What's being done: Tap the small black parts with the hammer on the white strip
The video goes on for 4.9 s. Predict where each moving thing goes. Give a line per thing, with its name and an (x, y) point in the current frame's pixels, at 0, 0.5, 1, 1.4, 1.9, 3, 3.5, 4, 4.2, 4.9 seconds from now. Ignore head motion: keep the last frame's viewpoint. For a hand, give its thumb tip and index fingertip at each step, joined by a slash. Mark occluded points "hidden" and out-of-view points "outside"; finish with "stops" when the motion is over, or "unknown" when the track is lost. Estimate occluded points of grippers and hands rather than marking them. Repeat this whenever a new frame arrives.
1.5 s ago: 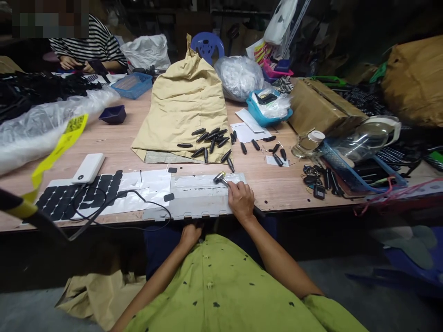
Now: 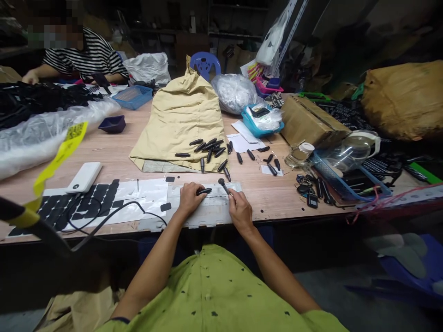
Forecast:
small metal hammer with black handle: (227, 190) (218, 194) (220, 193) (225, 190) (224, 190) (223, 192) (223, 191) (220, 191) (220, 191) (224, 187)
small black oblong part: (204, 191) (203, 191) (205, 191) (204, 186) (204, 210) hidden hidden hidden hidden hidden
small black oblong part: (203, 165) (203, 165) (203, 165) (203, 165) (203, 165) (202, 163) (200, 188) (204, 191) stops
left hand: (203, 193)/(204, 191) (206, 194)/(206, 190) (207, 194)/(207, 191) (201, 185)/(202, 192) (201, 206)/(204, 218) (203, 165)/(201, 166) (199, 190)/(199, 186) (205, 192)/(204, 190) (206, 192)/(206, 190) (204, 188)/(205, 189)

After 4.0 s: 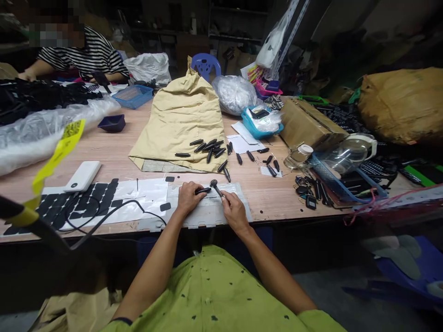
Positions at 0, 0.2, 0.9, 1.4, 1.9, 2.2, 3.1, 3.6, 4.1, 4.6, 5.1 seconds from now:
small black oblong part: (204, 191) (205, 191) (204, 188) (198, 183) hidden hidden hidden hidden hidden hidden hidden
small black oblong part: (183, 155) (183, 155) (183, 155) (183, 155) (183, 155) (183, 155) (197, 178) (204, 191) (203, 193) (205, 192) (200, 186)
left hand: (204, 192)/(204, 190) (205, 193)/(205, 190) (204, 188)/(204, 190) (194, 182)/(197, 192) (201, 237)/(198, 243) (212, 243)/(207, 245) (197, 179)/(197, 176) (202, 194)/(204, 190) (204, 194)/(206, 192) (204, 194)/(204, 187) (196, 185)/(199, 193)

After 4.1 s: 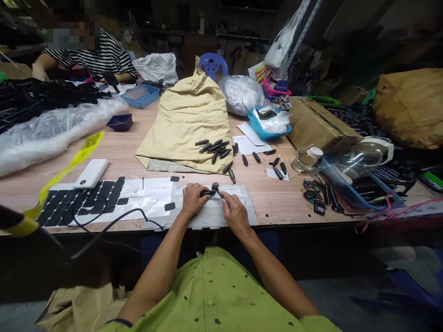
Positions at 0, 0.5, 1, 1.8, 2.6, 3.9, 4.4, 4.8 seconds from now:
small black oblong part: (228, 167) (228, 167) (228, 167) (228, 167) (227, 167) (211, 192) (212, 190) (208, 183)
left hand: (208, 194)/(210, 192) (208, 194)/(208, 187) (201, 184)/(203, 193) (202, 237)/(204, 234) (223, 170)/(224, 169) (212, 194)/(213, 192) (212, 192)/(212, 190) (203, 183)/(205, 193)
right hand: (226, 199)/(219, 191) (227, 196)/(221, 189) (231, 195)/(228, 190) (229, 195)/(227, 190) (228, 196)/(225, 191) (228, 199)/(222, 193) (229, 197)/(224, 191) (232, 197)/(229, 193)

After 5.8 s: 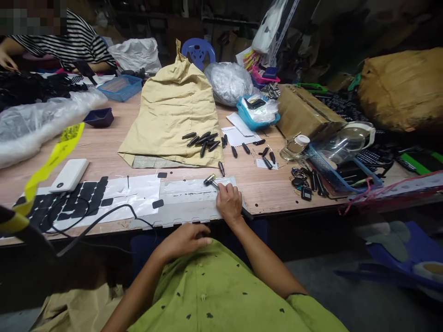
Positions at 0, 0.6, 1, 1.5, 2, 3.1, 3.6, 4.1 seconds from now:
small black oblong part: (221, 169) (220, 165) (192, 180) (203, 186) (204, 186) (204, 240) hidden hidden
left hand: (211, 238)/(211, 236) (221, 166)/(218, 166) (194, 182)/(193, 180) (204, 189)/(204, 186) (205, 188)/(205, 186) (205, 239)/(205, 236) (212, 239)/(213, 238) (203, 153)/(202, 151)

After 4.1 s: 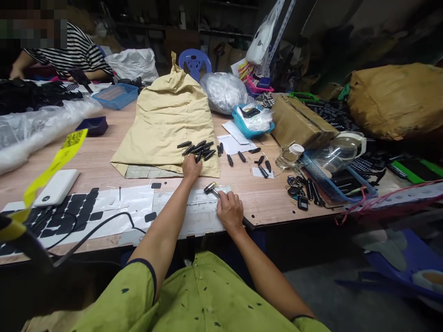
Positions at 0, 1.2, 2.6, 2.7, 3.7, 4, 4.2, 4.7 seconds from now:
small black oblong part: (197, 159) (198, 196) (201, 254) hidden hidden hidden hidden hidden
small black oblong part: (188, 150) (188, 150) (188, 150) (188, 150) (187, 147) (191, 183) (196, 198) (198, 198)
left hand: (200, 161)/(198, 159) (201, 197)/(201, 195) (200, 253)/(197, 259) (195, 243)/(193, 250) (185, 153)/(186, 149) (189, 186)/(190, 182) (194, 201)/(196, 196) (198, 199)/(200, 196)
right hand: (221, 199)/(219, 193) (217, 204)/(209, 195) (225, 199)/(221, 192) (225, 199)/(222, 192) (223, 202)/(219, 195) (224, 201)/(219, 193) (224, 200)/(219, 192) (219, 204)/(212, 196)

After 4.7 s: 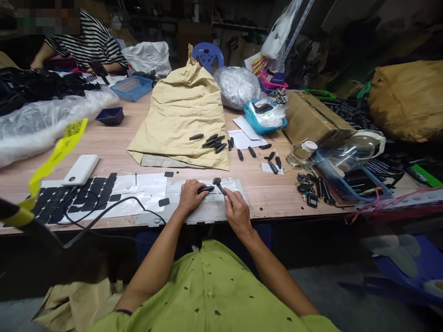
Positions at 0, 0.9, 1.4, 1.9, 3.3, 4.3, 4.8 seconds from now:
small black oblong part: (220, 148) (220, 148) (220, 148) (220, 148) (205, 187) (207, 187) (207, 184)
left hand: (205, 191)/(207, 188) (205, 186)/(206, 188) (198, 186)/(201, 195) unknown
right hand: (226, 196)/(219, 189) (232, 191)/(228, 184) (231, 191)/(228, 185) (230, 191)/(227, 185) (228, 190)/(226, 185) (220, 195)/(215, 188) (232, 189)/(228, 184)

